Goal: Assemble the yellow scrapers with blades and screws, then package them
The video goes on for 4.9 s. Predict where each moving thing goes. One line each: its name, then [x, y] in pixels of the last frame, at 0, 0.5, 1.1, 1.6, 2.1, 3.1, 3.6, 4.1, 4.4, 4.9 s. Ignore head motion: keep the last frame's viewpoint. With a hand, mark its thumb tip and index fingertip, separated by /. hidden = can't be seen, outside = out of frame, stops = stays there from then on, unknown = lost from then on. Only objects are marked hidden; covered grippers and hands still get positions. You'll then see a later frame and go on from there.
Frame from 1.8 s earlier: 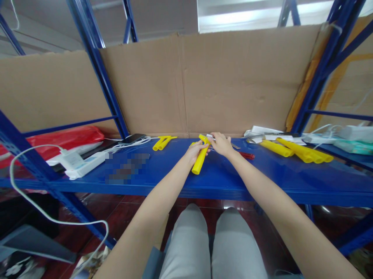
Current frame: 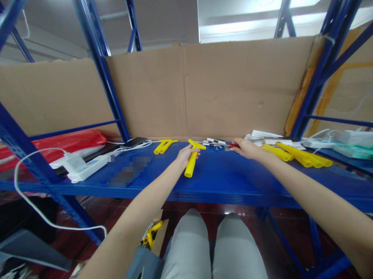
yellow T-shaped scraper: [193, 157] [193, 156] [193, 156] [193, 156] [194, 157] [194, 157] [190, 156] [187, 152] [189, 145] [189, 144]
left hand: [197, 150]/[194, 143] [199, 149]/[194, 142] [198, 149]/[195, 142] [199, 150]/[196, 143] [199, 150]/[196, 144] [200, 151]/[197, 144] [197, 149]/[192, 140] [194, 148]/[194, 138] [196, 142]/[199, 132] [194, 140]/[195, 129]

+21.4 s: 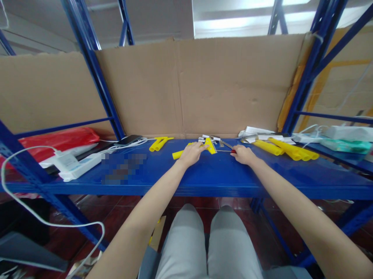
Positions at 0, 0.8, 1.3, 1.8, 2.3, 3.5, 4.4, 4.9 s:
yellow T-shaped scraper: [196, 150] [194, 153] [195, 156] [195, 156] [196, 159] stops
left hand: [200, 149]/[208, 146] [201, 153]/[205, 148] [202, 156]/[203, 151] [196, 157]/[197, 149] [196, 150]/[197, 148] [186, 146]/[189, 144] [203, 134]/[204, 134] [206, 128]/[204, 127]
right hand: [232, 152]/[232, 151] [231, 151]/[231, 148] [231, 151]/[230, 148] [231, 151]/[229, 148] [231, 151]/[229, 149] [232, 150]/[230, 147] [216, 136]/[217, 138] [215, 129]/[217, 127]

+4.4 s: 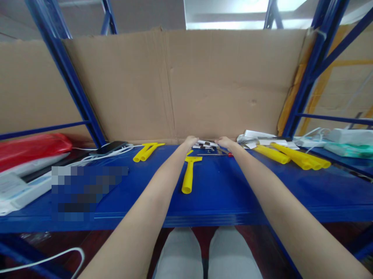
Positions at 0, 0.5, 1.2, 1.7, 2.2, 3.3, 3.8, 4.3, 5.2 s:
yellow T-shaped scraper: [189, 172] [189, 172] [189, 172] [189, 172] [189, 172] [179, 155] [170, 152] [179, 154] [197, 158]
black and white packaging card: [207, 143] [208, 137] [206, 138] [207, 138] [208, 139] [211, 136] [203, 147] [196, 149] [194, 150]
left hand: [199, 139]/[200, 139] [201, 133]/[199, 131] unknown
right hand: [213, 142]/[214, 144] [213, 133]/[214, 131] [221, 133]/[215, 135] unknown

